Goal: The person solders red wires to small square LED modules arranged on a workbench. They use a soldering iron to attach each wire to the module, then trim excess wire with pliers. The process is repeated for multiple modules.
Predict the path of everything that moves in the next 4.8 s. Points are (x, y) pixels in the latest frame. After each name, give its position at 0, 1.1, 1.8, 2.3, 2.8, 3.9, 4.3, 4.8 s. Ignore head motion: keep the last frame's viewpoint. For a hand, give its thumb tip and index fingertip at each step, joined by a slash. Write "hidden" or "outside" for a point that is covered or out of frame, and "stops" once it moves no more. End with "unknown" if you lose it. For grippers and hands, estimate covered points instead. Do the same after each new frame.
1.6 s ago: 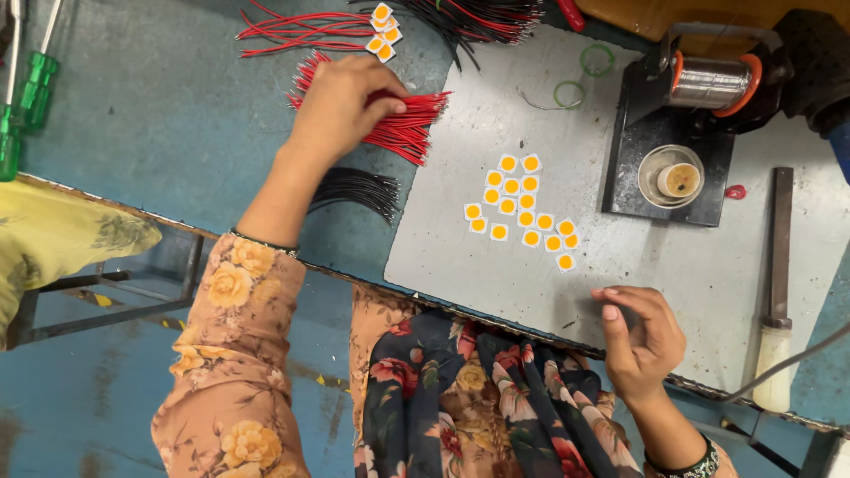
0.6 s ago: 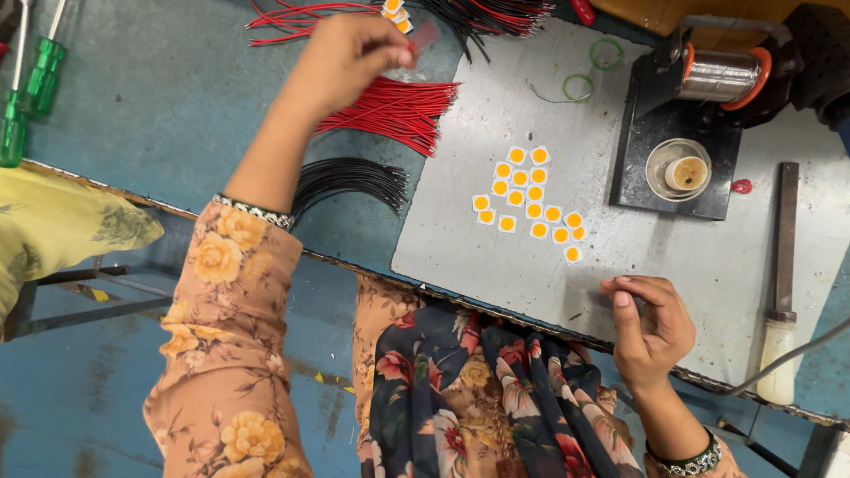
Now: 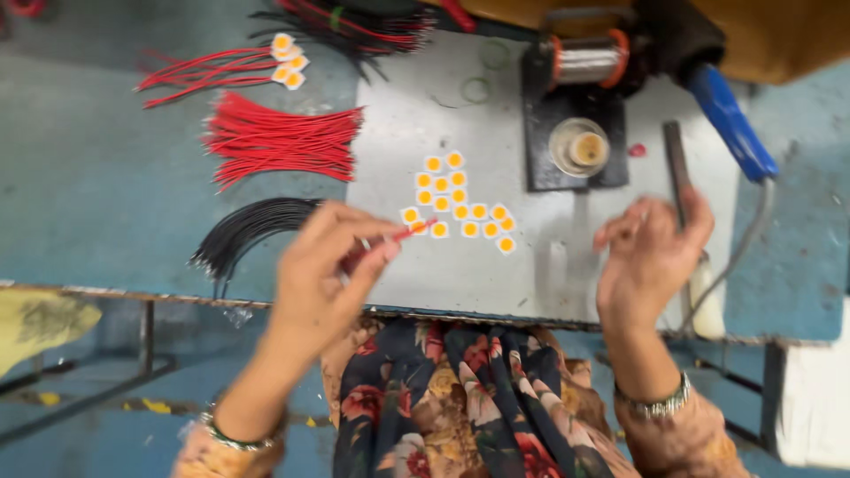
blue soldering iron: (711, 90) (775, 206) (696, 285) (708, 246) (644, 240) (583, 307) stops
red wire: (382, 240) (438, 252) (467, 286) (450, 263) (440, 272) (458, 279) stops
red wire: (382, 238) (438, 249) (459, 272) (452, 253) (440, 268) (457, 276) stops
square yellow LED module: (506, 244) (506, 244) (504, 260) stops
left hand: (387, 240)/(387, 224) (455, 251)/(452, 245) (508, 281)/(498, 257) (455, 267)/(470, 238) (460, 269)/(453, 261) (466, 280)/(462, 270) stops
right hand: (650, 213)/(683, 190) outside/(819, 305) (812, 355)/(733, 310) (762, 306)/(748, 269) (682, 272)/(680, 247) (595, 349)/(610, 318) (591, 350)/(603, 315) (583, 348)/(597, 318)

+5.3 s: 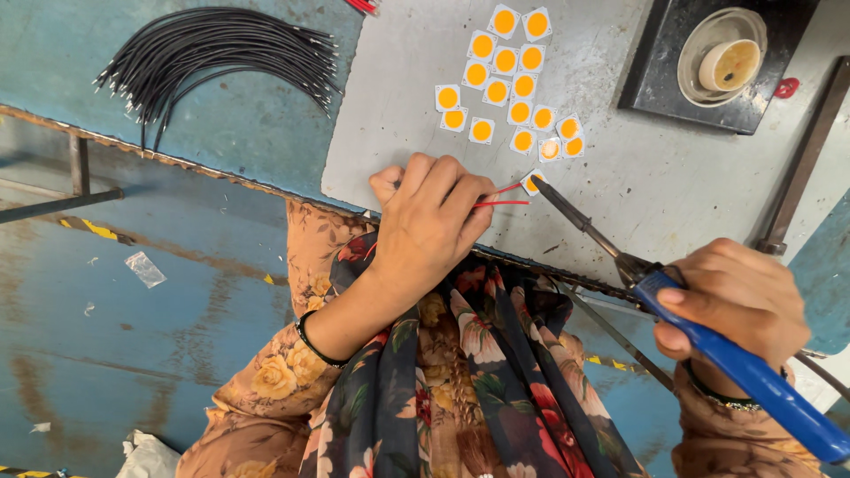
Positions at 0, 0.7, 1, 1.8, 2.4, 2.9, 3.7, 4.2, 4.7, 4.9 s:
blue soldering iron: (675, 300) (650, 296) (649, 292) (680, 292) (777, 275) (779, 286) (782, 256) (770, 258) (743, 258) (762, 259)
red wire: (478, 204) (477, 199) (479, 191) (481, 189) (374, 105) hidden hidden hidden hidden hidden
red wire: (478, 199) (477, 196) (476, 193) (477, 190) (366, 102) (402, 141) (454, 196) (464, 180) (459, 163) (469, 164)
square yellow LED module: (533, 183) (533, 183) (533, 183) (533, 183) (473, 88) hidden hidden hidden hidden hidden
square yellow LED module: (522, 141) (522, 141) (522, 141) (522, 141) (522, 141) (522, 141) (522, 141) (522, 141) (522, 141) (537, 157)
left hand: (489, 206)/(486, 193) (491, 198)/(484, 191) (493, 190)/(484, 184) (492, 189)/(484, 185) (394, 105)/(383, 92) unknown
right hand: (646, 331)/(669, 285) (620, 317)/(647, 281) (620, 309)/(647, 277) (656, 317)/(681, 275) (829, 328)/(822, 267) (819, 343)/(832, 285) (810, 306)/(827, 263) (816, 276)/(810, 238) (747, 264)/(740, 224) (796, 300)/(812, 244)

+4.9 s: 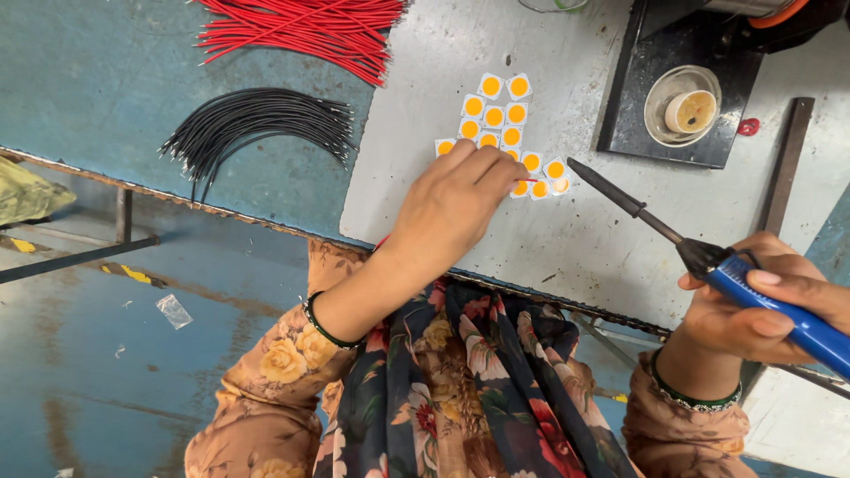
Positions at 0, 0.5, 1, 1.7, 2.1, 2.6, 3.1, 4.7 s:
blue soldering iron: (733, 275) (688, 284) (669, 289) (643, 292) (637, 288) (630, 284) (618, 289) (800, 258)
red wire: (458, 197) (436, 224) (435, 237) (439, 239) (437, 239) (437, 240) (439, 241) hidden
left hand: (503, 189)/(514, 174) (484, 220)/(493, 205) (482, 229)/(487, 220) (487, 222)/(467, 227) (485, 222)/(465, 228) (485, 221)/(463, 226) (484, 218)/(462, 224) outside
right hand: (767, 312)/(777, 259) (711, 300)/(720, 270) (669, 311)/(676, 276) (626, 310)/(644, 276) (620, 305)/(636, 272) (611, 293)/(624, 267) (588, 296)/(604, 271) outside/(802, 266)

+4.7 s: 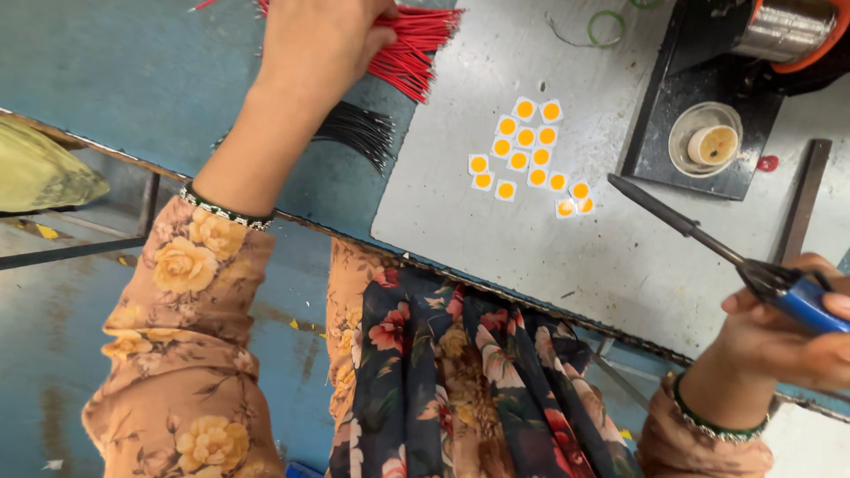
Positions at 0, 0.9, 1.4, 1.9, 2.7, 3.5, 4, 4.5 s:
blue soldering iron: (792, 295) (737, 293) (755, 290) (711, 299) (657, 307) (632, 307) (622, 306) (594, 312)
red wire: hidden (422, 197) (456, 206) (421, 208) (418, 227) stops
square yellow LED module: (506, 190) (506, 190) (508, 215) stops
left hand: (385, 33)/(375, 23) (469, 208)/(475, 193) (505, 233)/(497, 198) (465, 231)/(473, 222) (482, 229)/(476, 218) (481, 230)/(473, 223) stops
right hand: outside/(793, 303) (785, 336)/(787, 285) (812, 327)/(789, 283) (756, 340)/(755, 286) (662, 330)/(667, 300) (611, 324)/(630, 295) (602, 319)/(620, 294) (567, 316)/(587, 296)

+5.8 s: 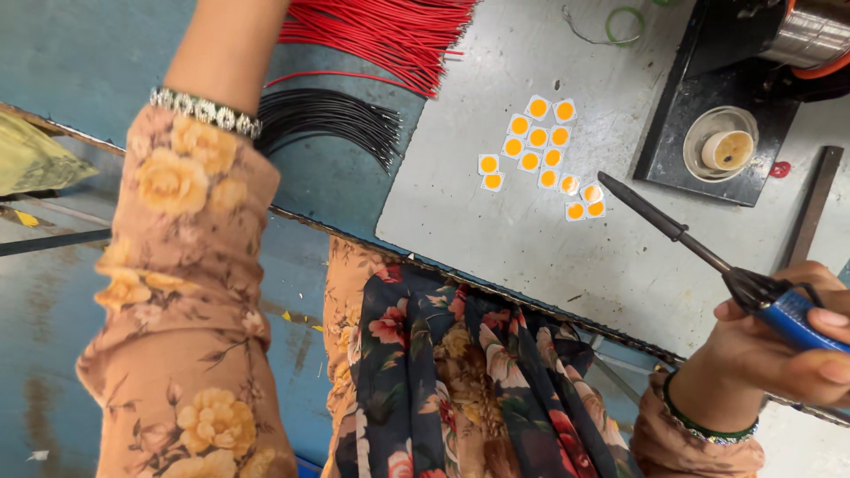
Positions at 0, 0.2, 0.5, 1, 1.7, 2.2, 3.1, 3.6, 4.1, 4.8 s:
blue soldering iron: (784, 309) (779, 303) (777, 301) (798, 299) (629, 245) (605, 238) (599, 238) (573, 245) (610, 240) (582, 240)
red wire: hidden hidden hidden (419, 123) (395, 118) stops
right hand: (848, 375)/(808, 306) (845, 367)/(799, 303) (844, 363)/(805, 299) outside/(806, 297) (621, 254)/(643, 220) (580, 244)/(613, 214) (573, 243)/(610, 214) (535, 239)/(573, 222) (577, 233)/(618, 209) (536, 233)/(580, 210)

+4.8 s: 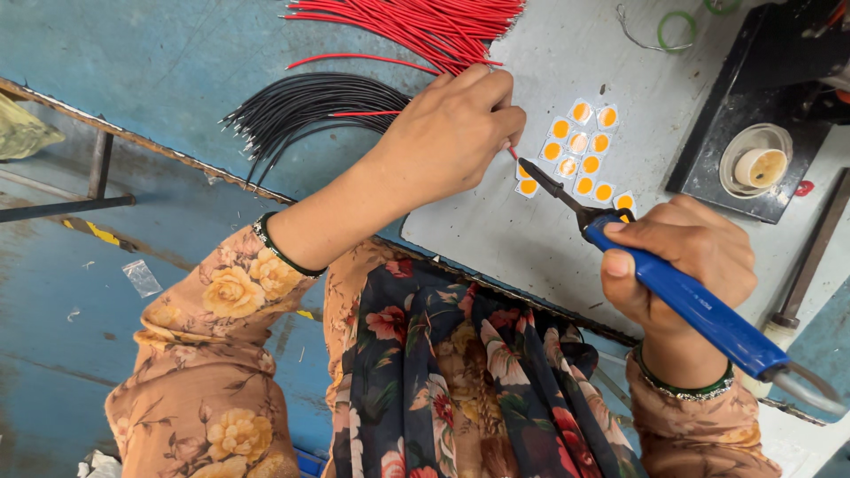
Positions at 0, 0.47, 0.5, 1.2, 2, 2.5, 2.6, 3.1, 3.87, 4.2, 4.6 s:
blue soldering iron: (637, 259) (710, 242) (710, 246) (642, 265) (608, 259) (628, 261) (630, 262) (604, 262) (659, 269) (655, 267) (678, 269)
red wire: (430, 117) (418, 135) (415, 145) (432, 205) (434, 209) (432, 210) (433, 211) (435, 210) (432, 205) stops
square yellow LED module: (525, 170) (521, 168) (517, 170) (494, 169) (494, 169) (494, 169) (494, 169) (494, 169) (494, 169) (494, 169) (504, 176)
left hand: (505, 140)/(503, 139) (495, 158)/(492, 153) (491, 166)/(488, 160) (468, 190)/(459, 187) (466, 194)/(456, 191) (465, 190)/(451, 195) (465, 190)/(452, 196) (467, 191)/(455, 195) (464, 187)/(449, 192) (463, 184)/(448, 189) (467, 188)/(461, 183)
right hand: (595, 248)/(632, 228) (732, 250)/(722, 221) (735, 258)/(721, 228) (629, 269)/(642, 240) (575, 263)/(603, 241) (592, 276)/(620, 249) (592, 275)/(621, 248) (568, 259)/(596, 240) (662, 285)/(669, 257) (654, 285)/(665, 256) (701, 290)/(707, 259)

